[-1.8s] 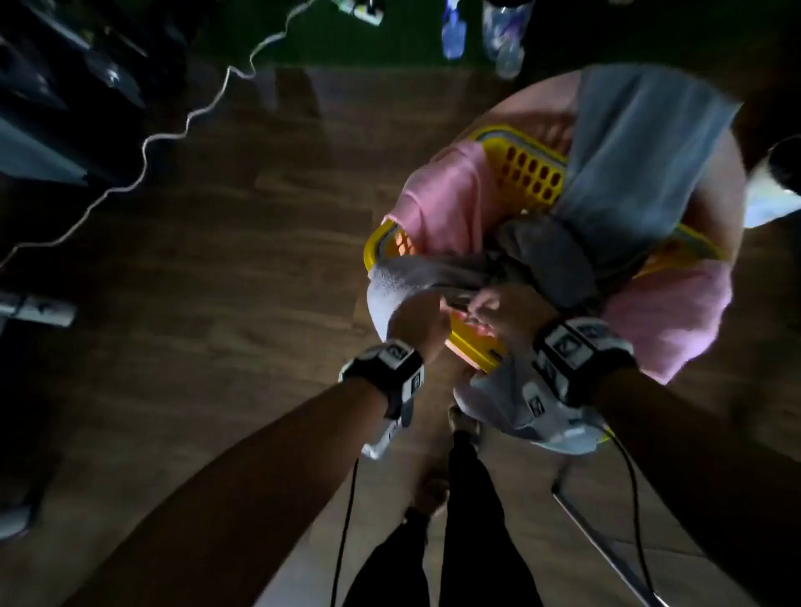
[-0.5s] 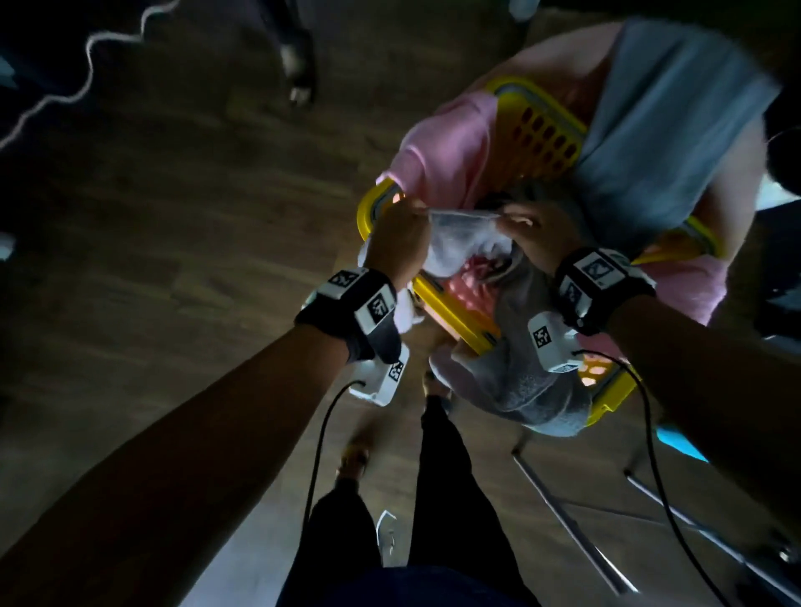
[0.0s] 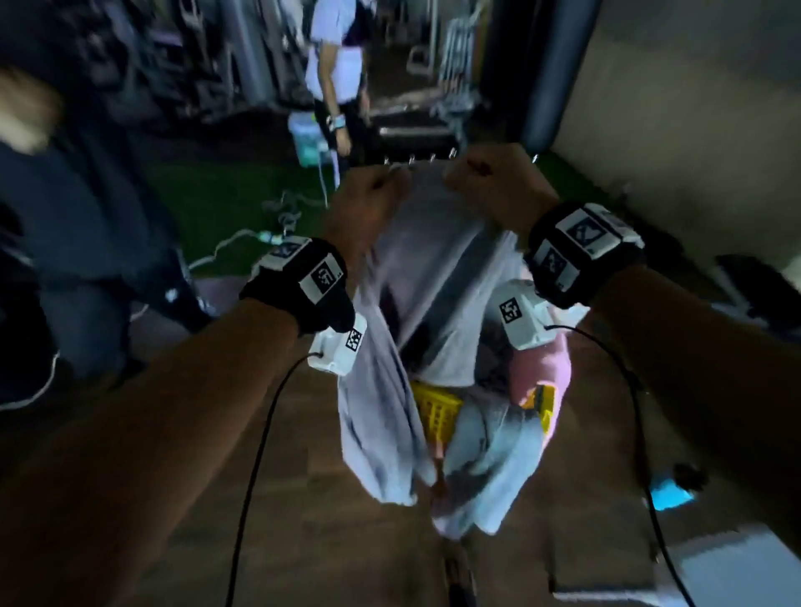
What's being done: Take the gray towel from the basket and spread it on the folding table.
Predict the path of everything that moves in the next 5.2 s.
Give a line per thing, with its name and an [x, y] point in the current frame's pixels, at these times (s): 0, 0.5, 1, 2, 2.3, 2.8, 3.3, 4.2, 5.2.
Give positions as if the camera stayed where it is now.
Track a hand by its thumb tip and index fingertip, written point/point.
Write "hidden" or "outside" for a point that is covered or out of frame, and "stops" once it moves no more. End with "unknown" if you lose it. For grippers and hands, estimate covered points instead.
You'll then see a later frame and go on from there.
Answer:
gray towel: [428, 307] [503, 267] [456, 582] [476, 556] [482, 546] [476, 523] [512, 554] [508, 547] [503, 579]
left hand: [407, 168]/[404, 201] outside [500, 410]/[508, 407] [460, 424]/[465, 426] [480, 416]/[494, 412] [503, 351]/[497, 369] [512, 342]/[515, 363] [524, 333]/[519, 356] [589, 355]/[540, 383]
right hand: [446, 170]/[449, 187] outside [501, 406]/[510, 429] [536, 385]/[520, 389] [541, 369]/[535, 394] [570, 313]/[561, 336] [558, 343]/[553, 372] [563, 404]/[553, 411] [576, 389]/[550, 405]

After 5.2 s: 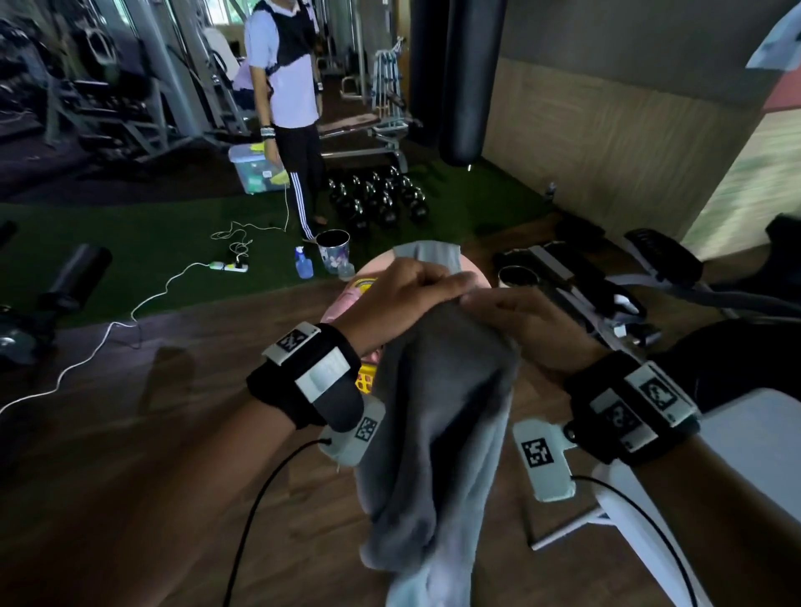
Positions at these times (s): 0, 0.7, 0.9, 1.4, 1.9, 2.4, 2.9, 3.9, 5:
gray towel: [436, 438] [452, 412] [442, 428] [460, 412] [463, 413] [452, 422] [467, 411] [459, 419] [556, 379]
left hand: [471, 273]/[451, 307] [479, 273]/[468, 309] [473, 261]/[464, 296] [483, 279]/[469, 304] [481, 279]/[481, 291] [497, 281]/[496, 296] [481, 289]/[484, 320] [465, 285]/[448, 309] [595, 265]/[571, 291]
right hand: [463, 294]/[455, 316] [506, 260]/[494, 285] [464, 293]/[465, 318] [515, 271]/[501, 293] [513, 276]/[505, 296] [515, 265]/[504, 265] [536, 246]/[534, 265] [493, 284]/[489, 295] [611, 284]/[599, 293]

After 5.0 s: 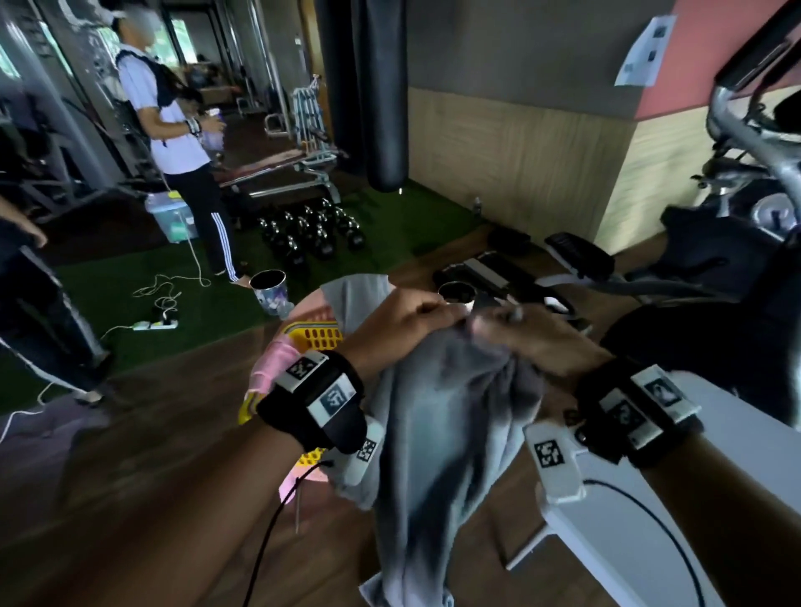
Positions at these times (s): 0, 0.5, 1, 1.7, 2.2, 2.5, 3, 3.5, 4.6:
gray towel: [444, 432] [506, 414] [504, 302] [548, 403] [647, 524] [653, 511] [674, 519] outside outside
left hand: [465, 307]/[450, 335] [564, 275]/[532, 302] [524, 156]/[494, 186] [548, 406]/[531, 420] outside/[785, 601] outside/[741, 555] outside outside outside
right hand: [479, 326]/[473, 335] [589, 291]/[577, 294] [537, 143]/[539, 152] [675, 352]/[673, 351] outside [766, 504]/[764, 462] outside outside unknown

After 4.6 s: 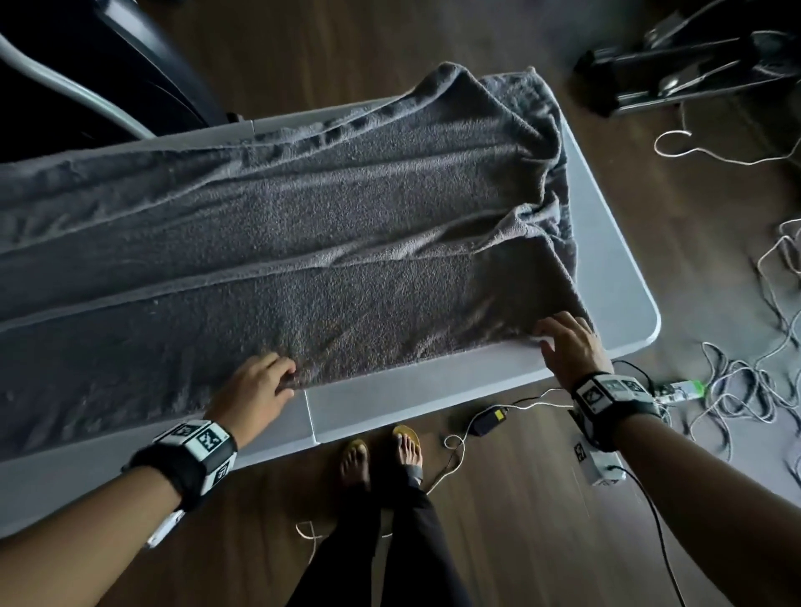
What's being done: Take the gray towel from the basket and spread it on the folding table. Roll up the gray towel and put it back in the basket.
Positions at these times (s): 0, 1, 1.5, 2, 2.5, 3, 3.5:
gray towel: [282, 257] [290, 264] [322, 275] [276, 272] [291, 286] [323, 296] [323, 296]
left hand: [285, 403]/[288, 379] [326, 426]/[332, 421] [113, 487]/[123, 485] outside outside unknown
right hand: [546, 349]/[537, 335] [597, 379]/[596, 377] [319, 442]/[317, 442] [115, 459]/[107, 447] [97, 528]/[84, 534] unknown

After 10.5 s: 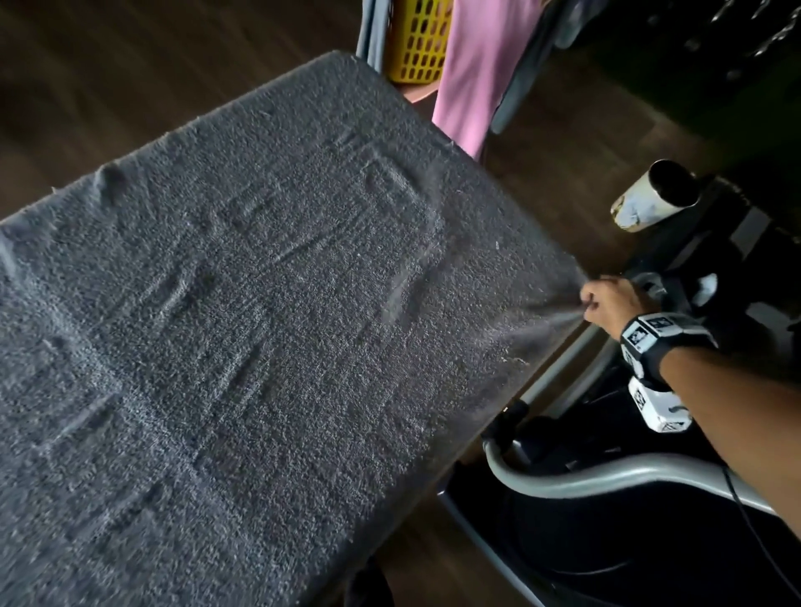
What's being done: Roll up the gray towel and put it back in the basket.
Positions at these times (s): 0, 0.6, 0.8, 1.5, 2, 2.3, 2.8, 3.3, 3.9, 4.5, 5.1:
gray towel: hidden [107, 451] [107, 451] [107, 451] [107, 451] [107, 451] [107, 451] [107, 451] [97, 463] [93, 471] [65, 483]

